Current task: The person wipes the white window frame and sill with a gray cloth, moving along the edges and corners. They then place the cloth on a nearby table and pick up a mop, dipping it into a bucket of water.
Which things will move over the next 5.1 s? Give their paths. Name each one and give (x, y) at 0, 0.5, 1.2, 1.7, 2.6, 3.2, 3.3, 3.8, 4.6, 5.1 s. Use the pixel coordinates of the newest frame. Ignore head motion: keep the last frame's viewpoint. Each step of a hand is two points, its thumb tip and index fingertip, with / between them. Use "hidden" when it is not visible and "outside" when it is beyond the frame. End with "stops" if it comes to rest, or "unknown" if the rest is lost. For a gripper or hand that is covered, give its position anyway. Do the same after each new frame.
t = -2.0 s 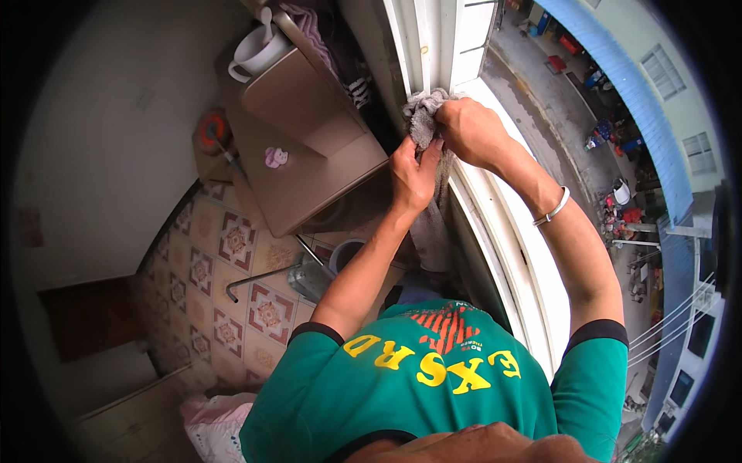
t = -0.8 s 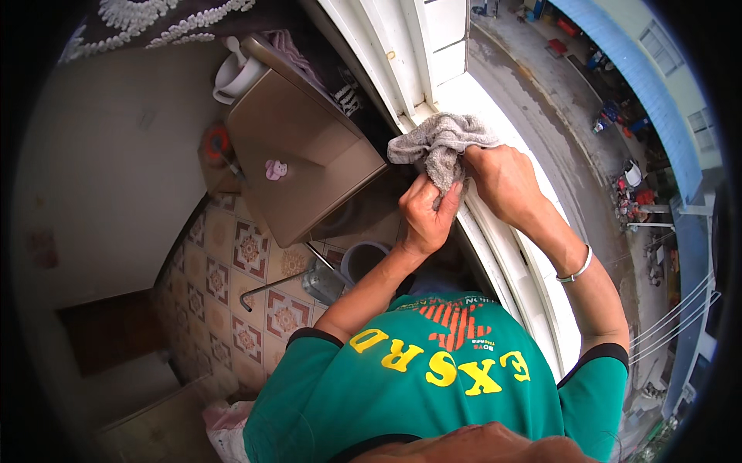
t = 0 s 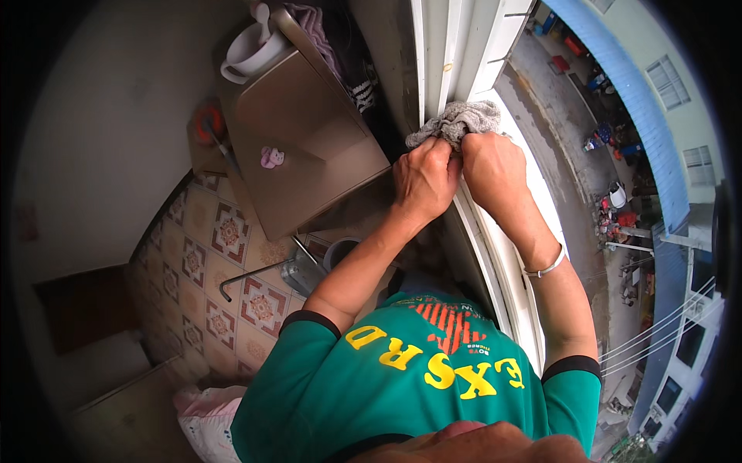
gray cloth: (457, 122) (460, 127) (462, 136) (470, 166) (441, 144) (461, 34) (448, 35) (449, 132) (478, 11) (447, 145)
left hand: (452, 155)/(450, 149) (467, 154)/(459, 146) (465, 173)/(463, 162) (468, 206)/(470, 181) (450, 178)/(447, 169) (474, 80)/(465, 32) (458, 90)/(450, 61) (446, 173)/(442, 164) (456, 40)/(467, 11) (420, 191)/(432, 169)
right hand: (470, 156)/(471, 154) (493, 146)/(488, 131) (484, 147)/(489, 148) (503, 191)/(503, 178) (474, 152)/(473, 151) (489, 57)/(481, 45) (466, 92)/(470, 68) (467, 169)/(465, 168) (476, 74)/(473, 63) (516, 219)/(505, 200)

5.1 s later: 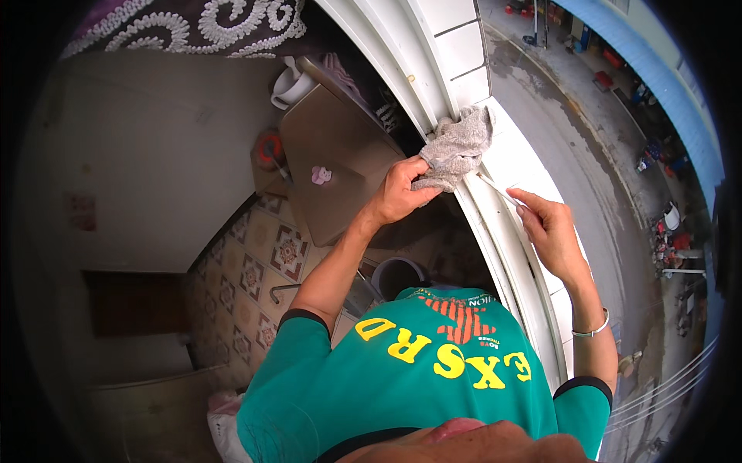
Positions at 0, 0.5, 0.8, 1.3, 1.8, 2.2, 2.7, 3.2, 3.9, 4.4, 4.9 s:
gray cloth: (456, 149) (438, 214) (432, 200) (439, 184) (449, 164) (456, 175) (473, 215) (442, 158) (454, 145) (442, 173) (435, 164)
thin white stick: (500, 191) (511, 210) (497, 159) (468, 154) hidden hidden hidden hidden hidden hidden hidden
left hand: (435, 191)/(445, 172) (381, 243)/(413, 206) (388, 233)/(415, 191) (408, 231)/(420, 188) (462, 200)/(449, 159) (461, 224)/(453, 185) (473, 227)/(481, 202) (462, 197)/(461, 165) (472, 230)/(486, 208) (454, 217)/(460, 195) (429, 191)/(422, 157)
right hand: (523, 211)/(513, 194) (530, 216)/(524, 223) (514, 174)/(506, 177) (496, 163)/(502, 171) (462, 156)/(464, 153) (479, 176)/(473, 153) (462, 165)/(462, 164) (468, 159)/(467, 158) (463, 171)/(465, 176) (455, 170)/(455, 171) (451, 194)/(453, 194)

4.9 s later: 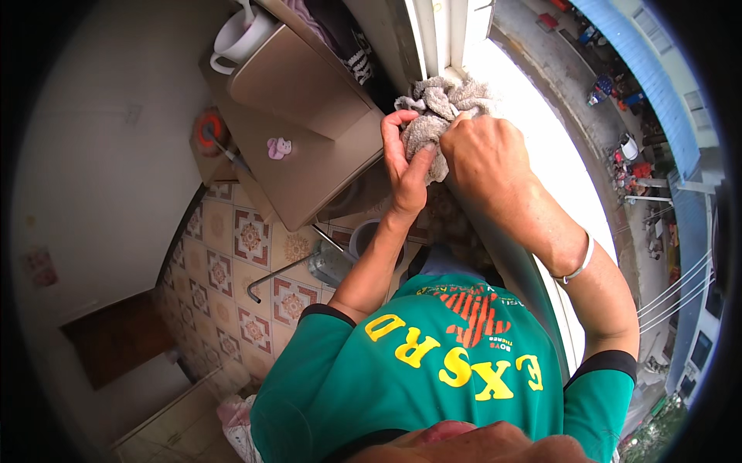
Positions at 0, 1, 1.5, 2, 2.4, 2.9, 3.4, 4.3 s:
gray cloth: (435, 118) (436, 109) (435, 63) (472, 127) (487, 114) (587, 318) (573, 320) (559, 243)
thin white stick: hidden hidden (487, 21) (559, 170) hidden hidden hidden hidden
left hand: (430, 150)/(415, 111) (435, 133)/(429, 99) (418, 86)/(411, 16) (418, 115)/(417, 101) (459, 139)/(457, 112) (551, 356)/(576, 338) (540, 321)/(565, 305) (530, 288)/(553, 262)
right hand: (460, 152)/(462, 152) (456, 111)/(456, 117) (506, 44)/(478, 2) (574, 202)/(567, 171) (493, 170)/(478, 132) (573, 380)/(577, 357) (566, 350)/(570, 319) (564, 308)/(562, 281)

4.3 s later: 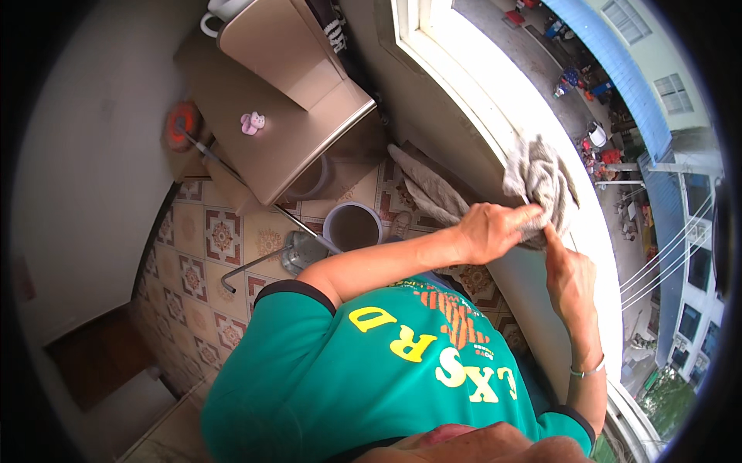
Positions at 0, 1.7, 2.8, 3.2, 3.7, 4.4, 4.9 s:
gray cloth: (540, 188) (566, 264) (559, 251) (589, 364) (569, 290) (428, 126) (607, 253)
thin white stick: hidden hidden hidden hidden hidden (499, 146) (593, 297)
left hand: (518, 235)/(537, 206) (532, 287)/(561, 267) (520, 274)/(549, 255) (562, 378)/(581, 371) (515, 288)/(558, 275) (391, 94)/(403, 86) (676, 142)/(696, 163)
right hand: (555, 253)/(549, 226) (569, 313)/(571, 288) (562, 296)/(563, 279) (582, 395)/(584, 386) (557, 318)/(565, 297) (507, 168)/(499, 148) (592, 299)/(584, 277)

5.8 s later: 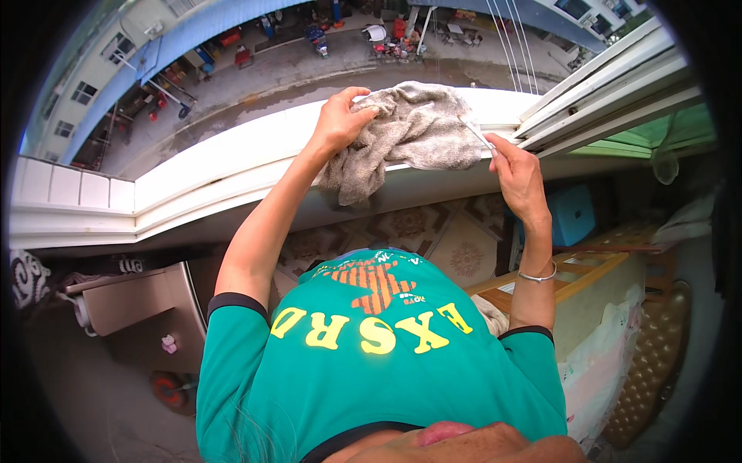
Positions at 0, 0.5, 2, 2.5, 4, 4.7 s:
gray cloth: (403, 133) (463, 129) (470, 130) (468, 130) (456, 133) (445, 118)
left hand: (374, 112)/(368, 97) (415, 168)/(428, 134) (418, 184)/(435, 162) (414, 187)/(435, 162) (410, 181)/(432, 162) (410, 178)/(430, 162)
right hand: (495, 151)/(489, 133) (528, 114)/(530, 118) (515, 135)/(519, 137) (509, 158)/(513, 162) (495, 139)/(499, 141) (468, 169)/(469, 163)

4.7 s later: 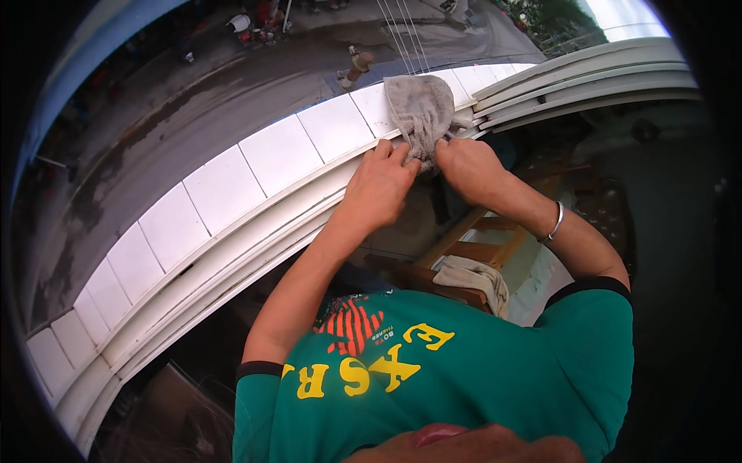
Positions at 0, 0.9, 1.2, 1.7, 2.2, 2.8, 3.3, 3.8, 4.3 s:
gray cloth: (422, 116) (434, 127) (435, 128) (433, 126) (430, 120) (436, 120) (436, 128) stops
thin white stick: hidden (496, 144) (486, 149) hidden hidden hidden hidden (477, 135) hidden
left hand: (401, 186)/(415, 164) (400, 187)/(418, 165) (400, 188)/(417, 167) (397, 194)/(419, 168) (400, 191)/(415, 169) (403, 191)/(410, 178) (400, 197)/(409, 182) (397, 195)/(410, 175) (389, 198)/(406, 173)
right hand: (453, 164)/(450, 157) (515, 159)/(514, 163) (495, 161)/(497, 167) (481, 151)/(482, 155) (464, 146)/(465, 149) (476, 142)/(474, 143) (475, 149)/(475, 150) (466, 149)/(470, 143) (444, 114)/(442, 115)

